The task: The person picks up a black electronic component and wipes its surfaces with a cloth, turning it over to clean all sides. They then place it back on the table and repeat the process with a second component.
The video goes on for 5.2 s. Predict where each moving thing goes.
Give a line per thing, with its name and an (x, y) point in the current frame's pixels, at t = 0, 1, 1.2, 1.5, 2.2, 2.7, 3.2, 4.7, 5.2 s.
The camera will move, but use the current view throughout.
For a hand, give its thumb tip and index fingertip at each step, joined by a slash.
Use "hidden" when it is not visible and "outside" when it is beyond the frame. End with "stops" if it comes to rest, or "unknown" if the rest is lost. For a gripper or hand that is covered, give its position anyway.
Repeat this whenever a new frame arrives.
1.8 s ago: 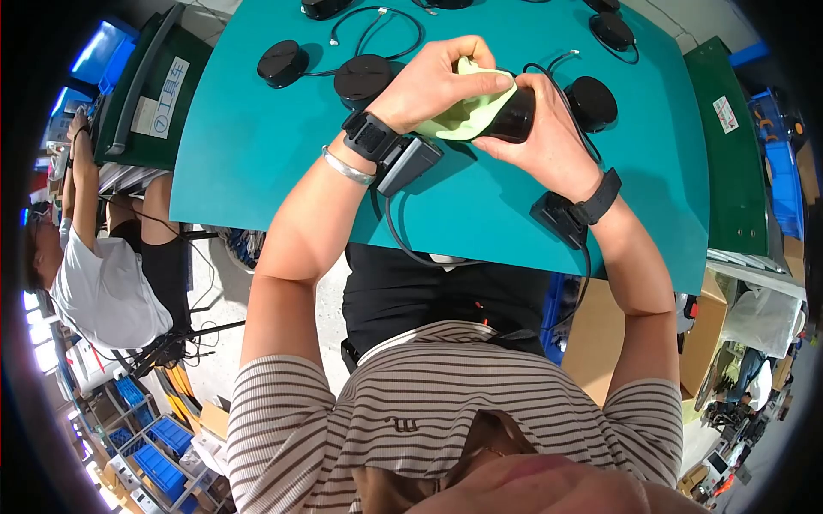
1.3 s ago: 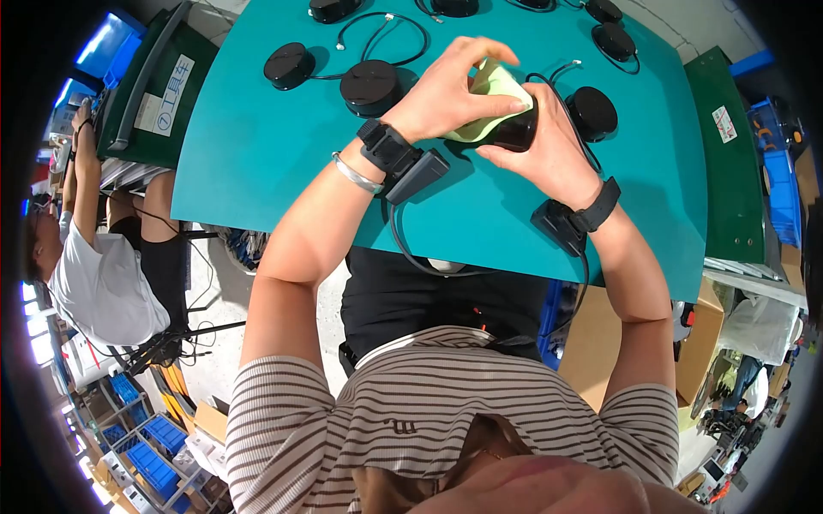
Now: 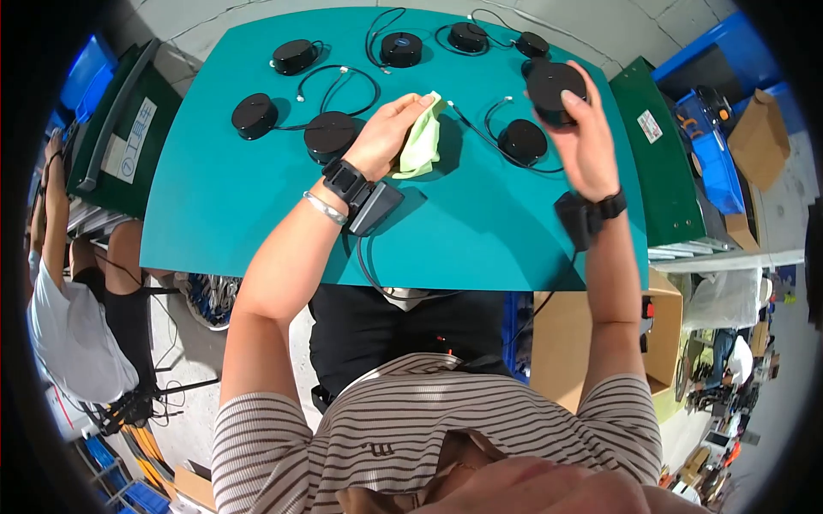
light green cloth: (420, 141) (422, 145) (422, 147) (424, 146) (426, 153) (434, 159) (431, 160) (440, 156) (441, 149)
round black component with cable: (556, 93) (604, 130) (578, 134) (573, 140) (570, 148) stops
round black component with cable: (530, 68) (530, 68) (530, 68) (530, 68) (530, 68) (530, 68) (538, 72) (484, 122) (484, 133)
left hand: (428, 98)/(438, 110) (434, 101)/(435, 121) (435, 102)/(435, 122) (436, 102)/(435, 124) (440, 111)/(440, 129) (455, 119)/(447, 138) (452, 119)/(439, 141) (447, 118)/(456, 117) (448, 119)/(460, 114)
right hand: (567, 95)/(565, 67) (610, 124)/(614, 109) (585, 124)/(589, 113) (582, 123)/(573, 124) (574, 129)/(570, 136) (578, 107)/(595, 118) (525, 75)/(552, 69) (469, 150)/(495, 95) (479, 157)/(481, 104)

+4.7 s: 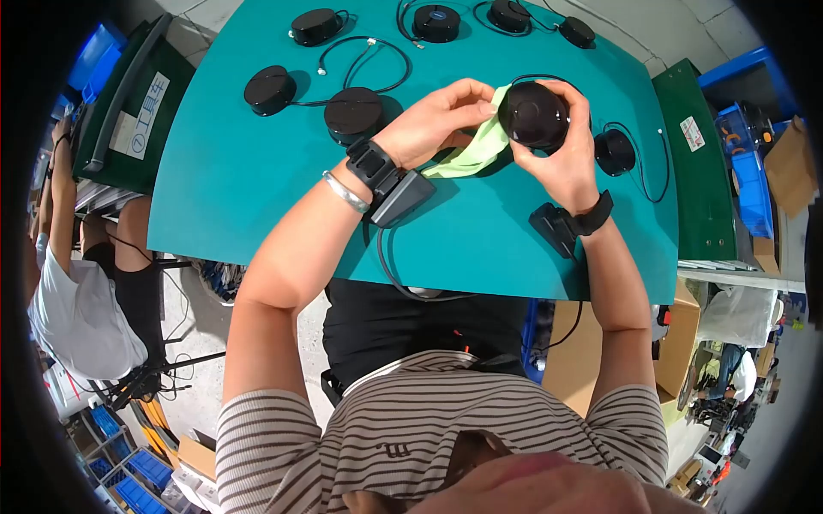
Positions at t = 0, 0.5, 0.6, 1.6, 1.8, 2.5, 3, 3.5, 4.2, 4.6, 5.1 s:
light green cloth: (478, 146) (481, 139) (480, 152) (477, 136) (463, 146) (499, 140) (498, 140) (481, 139) (478, 141) (482, 152) (490, 153)
round black component with cable: (534, 114) (533, 128) (530, 129) (512, 132) (508, 137) (519, 147) (520, 150) (513, 135) stops
left hand: (490, 105)/(499, 103) (492, 107)/(503, 100) (505, 123)/(510, 102) (510, 150)/(504, 108) (486, 103)/(490, 104) (509, 134)/(511, 116) (509, 137)/(507, 107) (497, 111)/(500, 106) (497, 118)/(499, 111) (501, 132)/(497, 114) (500, 129)/(493, 119)
right hand: (512, 142)/(546, 85) (522, 152)/(532, 94) (522, 151)/(528, 94) (537, 118)/(508, 103) (530, 121)/(505, 111) (535, 119)/(510, 118) (535, 119)/(512, 121) (519, 130)/(507, 111) (490, 157)/(522, 104) (493, 158)/(516, 104) (493, 158)/(511, 108)

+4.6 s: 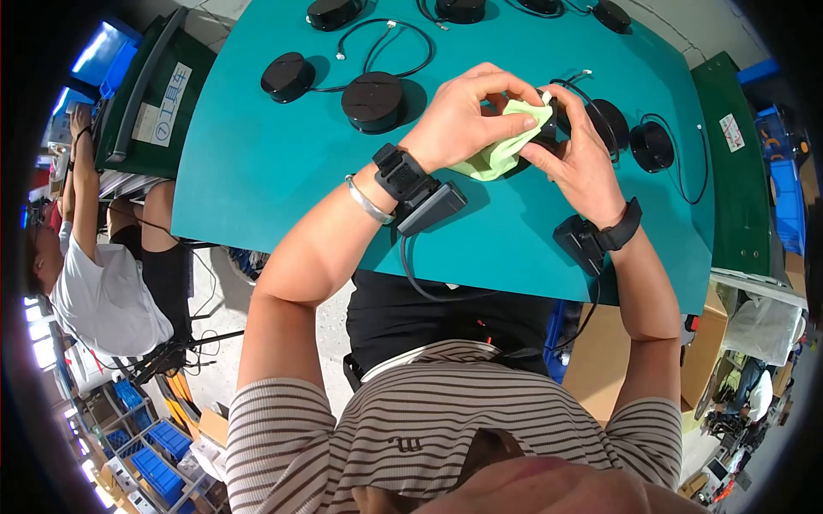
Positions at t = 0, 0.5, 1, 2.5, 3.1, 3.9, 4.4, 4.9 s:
light green cloth: (509, 141) (517, 143) (501, 137) (508, 152) (514, 161) stops
left hand: (529, 120)/(526, 101) (528, 117)/(521, 106) (520, 105)/(511, 94) (524, 122)/(516, 111) (526, 128)/(521, 118) (530, 123)/(523, 117) stops

